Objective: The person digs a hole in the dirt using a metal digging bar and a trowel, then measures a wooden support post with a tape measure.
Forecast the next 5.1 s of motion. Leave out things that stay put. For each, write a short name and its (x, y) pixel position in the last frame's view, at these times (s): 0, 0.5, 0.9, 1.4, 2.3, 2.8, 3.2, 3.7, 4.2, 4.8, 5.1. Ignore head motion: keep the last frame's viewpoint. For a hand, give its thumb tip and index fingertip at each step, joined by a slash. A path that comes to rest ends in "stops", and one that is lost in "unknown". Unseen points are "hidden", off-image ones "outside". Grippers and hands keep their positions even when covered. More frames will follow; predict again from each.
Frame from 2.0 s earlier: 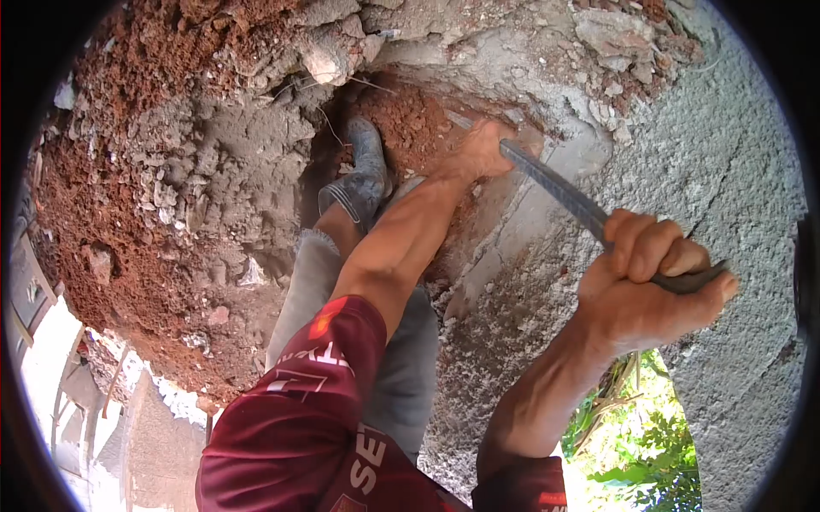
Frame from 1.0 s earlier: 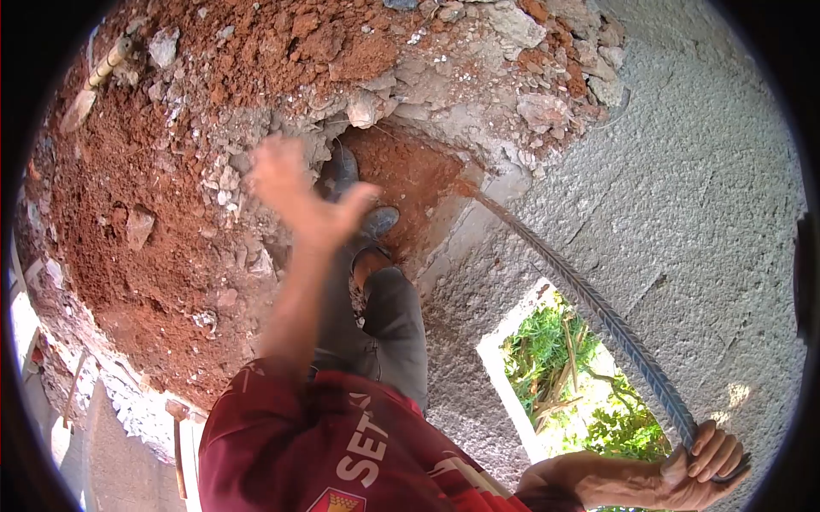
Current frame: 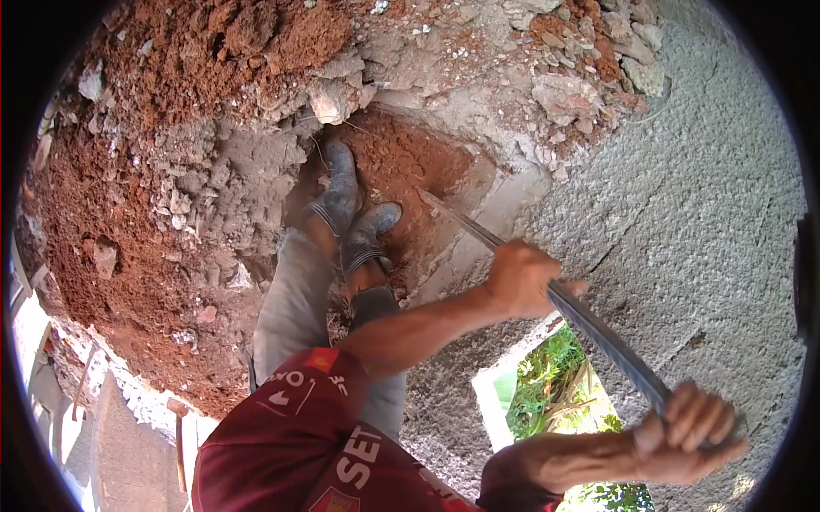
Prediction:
ribbed metal digging bar: (561, 297) (498, 210) (554, 303) (488, 210) (505, 238) (490, 208) (492, 228) (490, 205) (538, 281) (488, 194) (523, 254)
left hand: (581, 287)/(540, 291) (498, 192)/(472, 194) (582, 295)/(540, 300) (499, 197)/(474, 203) (497, 231)/(470, 237) (481, 197)/(482, 189) (497, 216)/(470, 224) (485, 206)/(478, 207) (554, 270)/(519, 278) (488, 183)/(467, 186) (538, 250)/(508, 260)
right hand: (740, 440)/(700, 451) (625, 280)/(572, 279) unknown

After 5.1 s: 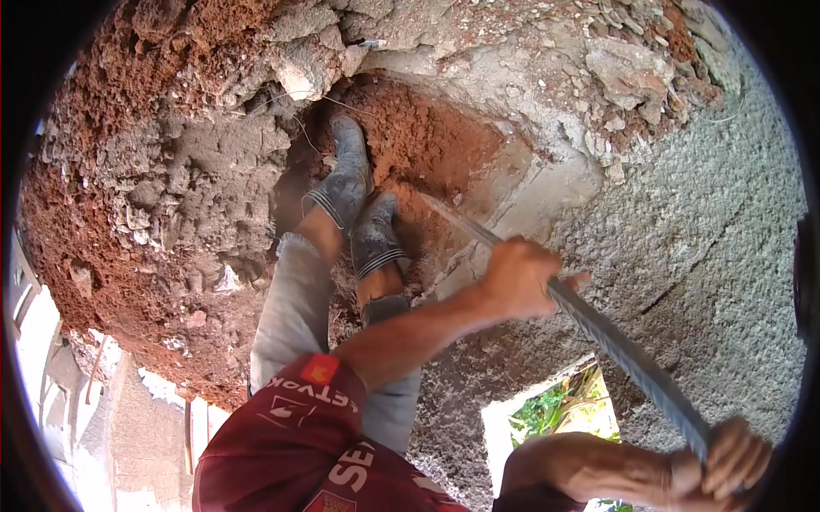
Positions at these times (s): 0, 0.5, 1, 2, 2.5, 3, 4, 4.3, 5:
ribbed metal digging bar: (564, 297) (526, 182) (582, 387) (576, 349) (451, 253) (575, 321) (589, 307) (532, 157) (582, 286)
left hand: (582, 280)/(542, 288) (514, 170)/(505, 166) (615, 371)/(563, 373) (606, 322)/(558, 326) (464, 219)/(448, 224) (586, 289)/(549, 279) (622, 288)/(576, 295) (515, 153)/(505, 151) (587, 235)/(560, 233)

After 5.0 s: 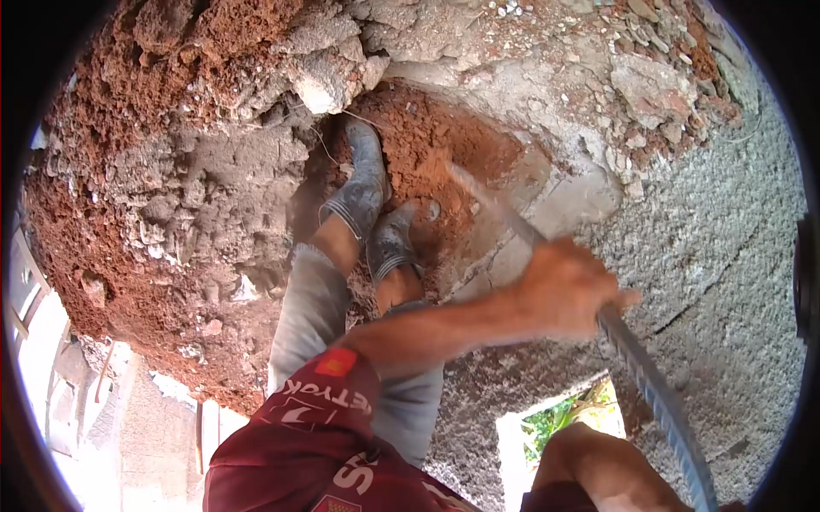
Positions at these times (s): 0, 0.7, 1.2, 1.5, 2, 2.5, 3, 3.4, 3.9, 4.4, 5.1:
ribbed metal digging bar: (602, 314) (583, 346) (546, 177) (542, 348) (516, 144) (592, 349) (507, 176) (578, 324) (497, 182) (563, 226) (579, 332)
left hand: (608, 259)/(582, 256) (605, 310)/(565, 314) (525, 153)/(509, 164) (568, 309)/(529, 316) (492, 106)/(469, 123) (628, 338)/(584, 338) (494, 153)/(478, 167) (610, 301)/(572, 314) (476, 139)/(455, 162) (567, 210)/(548, 213) (592, 294)/(557, 303)

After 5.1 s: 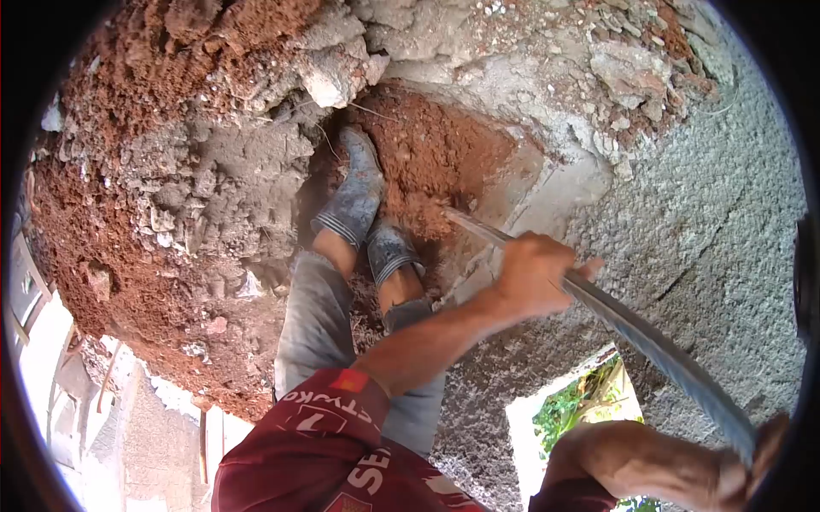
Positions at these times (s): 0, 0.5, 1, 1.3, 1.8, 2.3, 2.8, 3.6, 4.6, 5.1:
ribbed metal digging bar: (582, 289) (536, 190) (542, 184) (546, 181) (575, 265) (549, 183) (586, 227) (580, 220) (659, 406) hidden
left hand: (591, 263)/(558, 275) (506, 178)/(507, 171) unknown

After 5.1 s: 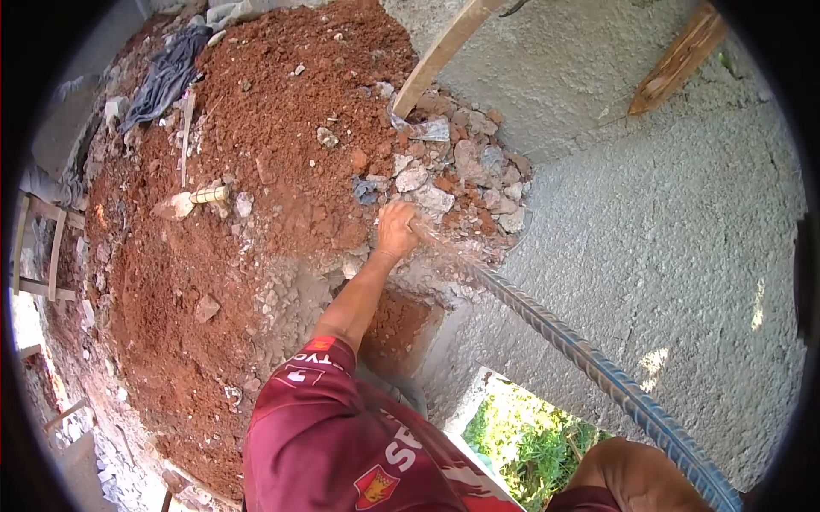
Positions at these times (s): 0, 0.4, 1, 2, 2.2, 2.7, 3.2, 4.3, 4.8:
ribbed metal digging bar: (545, 323) (576, 262) (567, 132) (526, 141) stops
trowel with wooden handle: (192, 201) (192, 201) (192, 201) (192, 201) (192, 203) (293, 236) (413, 345) (370, 340) (372, 341)
left hand: (424, 225)/(418, 221) (412, 176)/(403, 174) (211, 264)/(219, 272) (196, 206)/(200, 223) (215, 187)/(216, 198) (310, 289)/(300, 275) (370, 344)/(359, 331) (381, 308)/(360, 286) (383, 319)/(376, 305)

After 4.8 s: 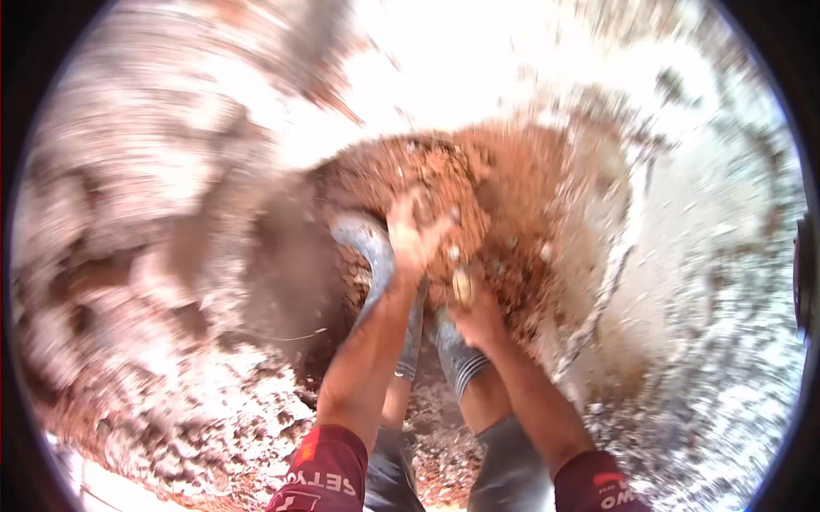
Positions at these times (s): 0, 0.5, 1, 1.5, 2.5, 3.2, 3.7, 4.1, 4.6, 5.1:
trowel with wooden handle: (459, 266) hidden (739, 409) (534, 235) (451, 246) hidden hidden hidden hidden hidden

